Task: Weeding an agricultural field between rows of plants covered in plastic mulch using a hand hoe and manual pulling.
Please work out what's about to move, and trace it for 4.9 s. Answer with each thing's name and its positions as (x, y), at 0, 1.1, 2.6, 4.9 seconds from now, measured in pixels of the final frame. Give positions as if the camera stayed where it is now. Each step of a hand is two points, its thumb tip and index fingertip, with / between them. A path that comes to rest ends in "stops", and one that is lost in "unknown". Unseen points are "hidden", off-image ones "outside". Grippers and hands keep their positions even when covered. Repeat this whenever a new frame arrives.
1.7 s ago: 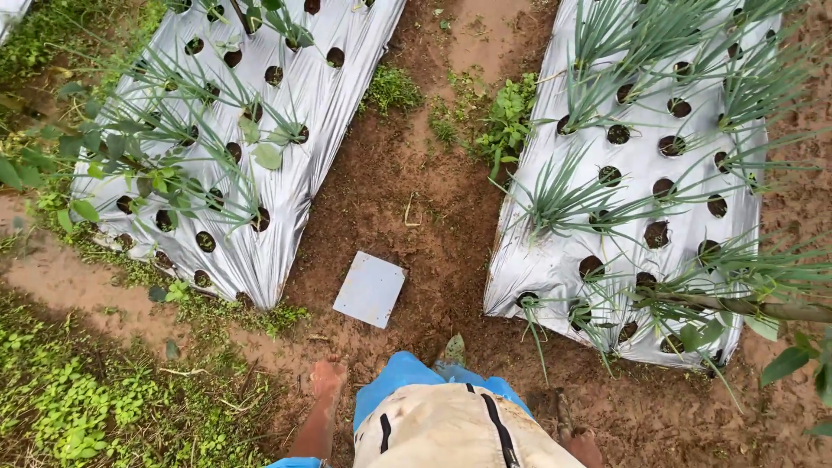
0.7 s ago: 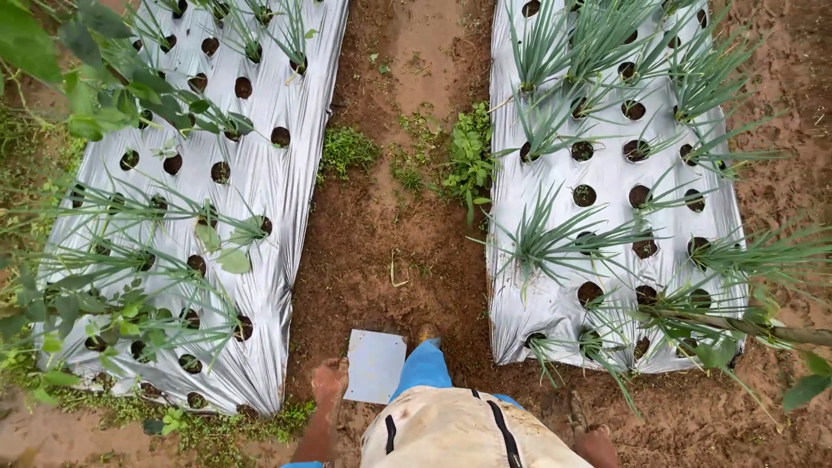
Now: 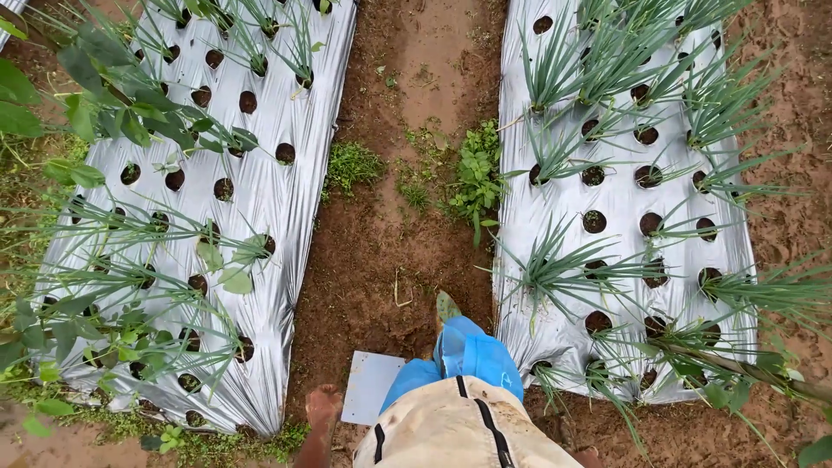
hand hoe with wooden handle: (568, 430) (550, 289) (481, 213) (413, 192)
left hand: (338, 396)/(338, 384) (342, 295)/(337, 303) (357, 176)/(359, 177) unknown
right hand: (562, 435)/(584, 447) (550, 297)/(566, 304) (468, 233)/(483, 237) (424, 209)/(429, 198)

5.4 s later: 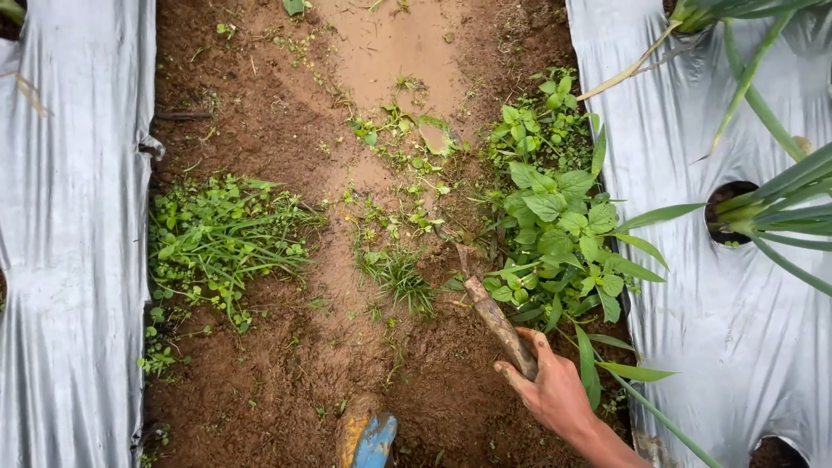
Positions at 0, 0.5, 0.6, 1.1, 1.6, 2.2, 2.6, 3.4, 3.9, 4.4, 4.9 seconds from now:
hand hoe with wooden handle: (482, 302) (557, 362) (576, 372) (763, 374) (581, 380) (565, 371) (565, 378) (576, 381) (549, 366) (555, 358) (561, 374)
right hand: (499, 370)/(517, 337) (561, 434)/(580, 403) (578, 451)/(599, 421) (669, 416)/(692, 417) (530, 413)/(545, 416) (517, 408)/(535, 411) (516, 411)/(537, 416) (518, 410)/(534, 415) (495, 406)/(518, 406) (509, 404)/(528, 408) (514, 410)/(533, 416)

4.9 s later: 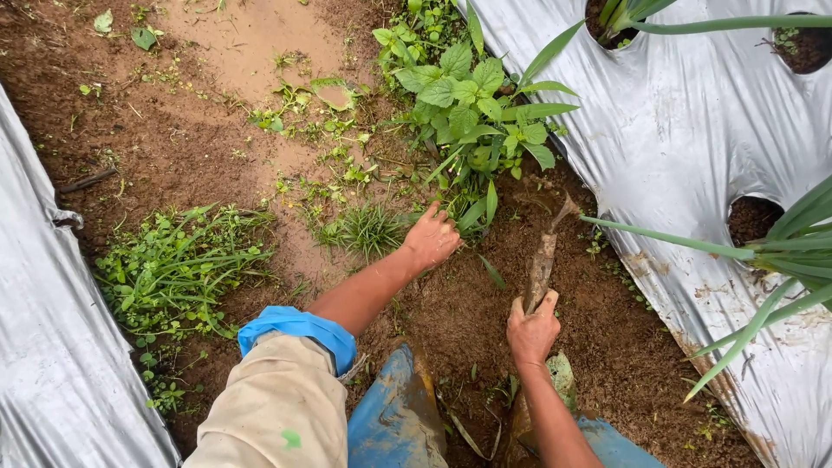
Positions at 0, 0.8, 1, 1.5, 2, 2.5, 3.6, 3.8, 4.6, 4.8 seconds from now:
hand hoe with wooden handle: (546, 248) (551, 240) (530, 240) (527, 229) (514, 241) (506, 252) (522, 243) (517, 235) (535, 235) (509, 252)
left hand: (459, 246)/(446, 241) (445, 230)/(451, 224) (441, 233)/(448, 226) (427, 228)/(437, 219) (423, 225)/(435, 208) (421, 222)/(430, 209) (420, 221)/(427, 214) (420, 220)/(427, 214) (432, 205)/(444, 194) (479, 198)/(498, 186)
right hand: (520, 300)/(539, 297) (510, 297)/(530, 289) (508, 297)/(526, 291) (503, 291)/(519, 283) (497, 299)/(516, 288) (480, 311)/(508, 296) (502, 296)/(521, 283) (498, 299)/(521, 285) (487, 295)/(516, 286) (480, 309)/(507, 297)

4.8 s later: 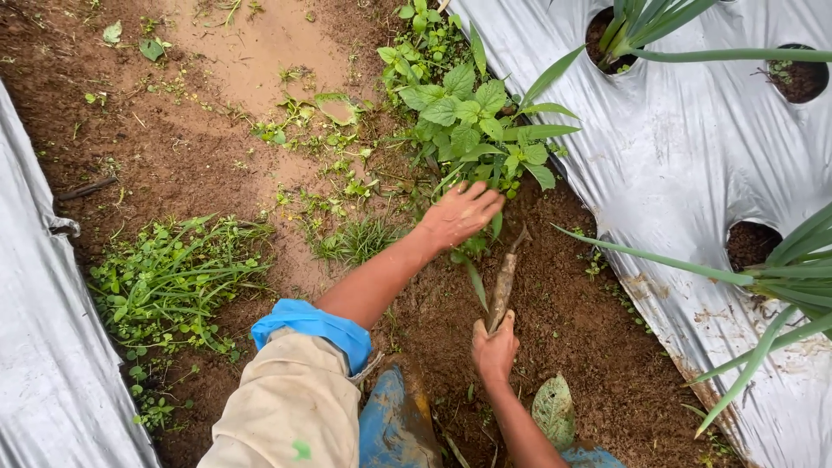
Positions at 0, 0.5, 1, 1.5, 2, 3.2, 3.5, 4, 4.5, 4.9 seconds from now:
hand hoe with wooden handle: (507, 268) (539, 244) (549, 213) (544, 211) (532, 203) (543, 207) (512, 241) (547, 217) (558, 181) (558, 184)
left hand: (478, 214)/(497, 202) (466, 194)/(482, 173) (467, 204)/(479, 185) (465, 206)/(478, 187) (464, 208)/(478, 191) (457, 211)/(470, 198) (452, 212)/(464, 202) (464, 203)/(476, 194) (488, 189)/(504, 181) (479, 197)/(490, 189)
right hand: (477, 325)/(504, 313) (504, 301)/(522, 294) (516, 266)/(534, 264) (516, 268)/(531, 265) (511, 266)/(530, 258) (506, 268)/(531, 257) (492, 301)/(520, 286) (510, 276)/(534, 267) (522, 245)/(537, 242) (517, 244)/(537, 239)

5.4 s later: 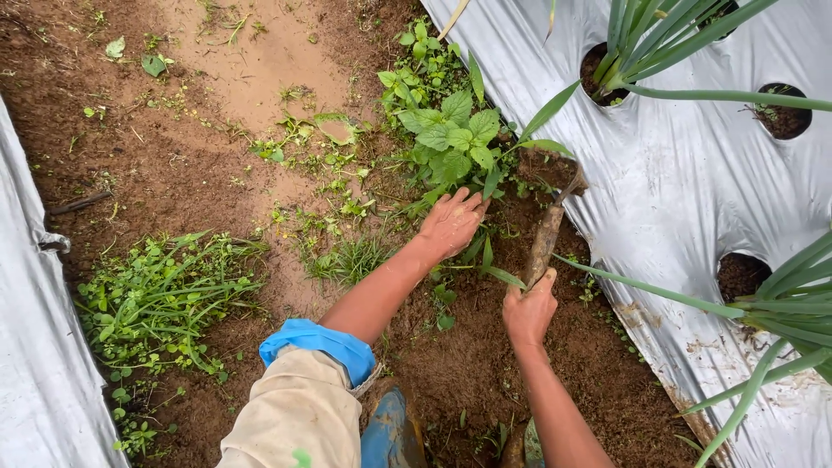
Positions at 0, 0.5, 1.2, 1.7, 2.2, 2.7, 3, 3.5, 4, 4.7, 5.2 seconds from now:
hand hoe with wooden handle: (551, 222) (541, 231) (537, 221) (554, 189) (541, 200) (545, 189) (552, 197) (501, 253) (557, 225) (561, 228) (544, 231)
left hand: (469, 222)/(480, 209) (466, 223)/(471, 210) (452, 225)/(460, 202) (453, 230)/(464, 205) (455, 233)/(465, 206) (453, 237)/(463, 215) (459, 239)/(467, 211) (458, 244)/(465, 221) (458, 253)/(465, 232) stops
right hand: (512, 286)/(532, 276) (505, 294)/(527, 285) (508, 284)/(523, 279) (515, 256)/(537, 244) (511, 269)/(546, 254) (510, 257)/(537, 242) (514, 257)/(549, 244) (482, 316)/(490, 316) (516, 283)/(531, 280) (528, 281)/(543, 281) (528, 288)/(546, 283)

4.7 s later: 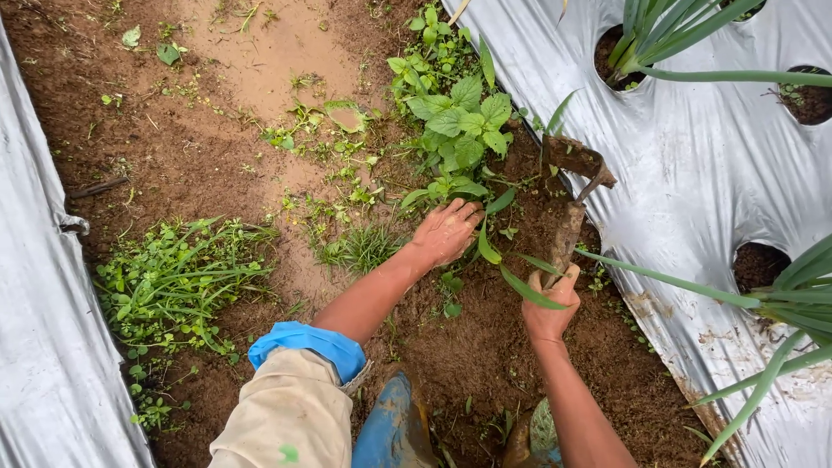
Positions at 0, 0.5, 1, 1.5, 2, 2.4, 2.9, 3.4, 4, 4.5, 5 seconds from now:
hand hoe with wooden handle: (572, 218) (554, 221) (562, 218) (518, 243) (519, 238) (517, 246) (513, 259) (556, 233) (523, 242) (573, 192) (557, 183)
left hand: (469, 243)/(476, 222) (468, 242)/(479, 220) (484, 255)/(499, 224) (476, 236)/(498, 207) (449, 220)/(463, 190) (447, 219)/(457, 187) (440, 212)/(450, 200) (437, 219)/(446, 203) (438, 224)/(447, 207) (429, 237)/(435, 215) (468, 198)/(480, 177)
right hand: (537, 272)/(553, 272) (537, 279)/(555, 274) (535, 276)/(548, 274) (497, 303)/(515, 296) (497, 294)/(519, 284) (496, 302)/(512, 295) (494, 318)/(519, 305) (515, 292)/(540, 285) (498, 306)/(522, 292) (556, 273)/(583, 256) (553, 255)/(573, 236)

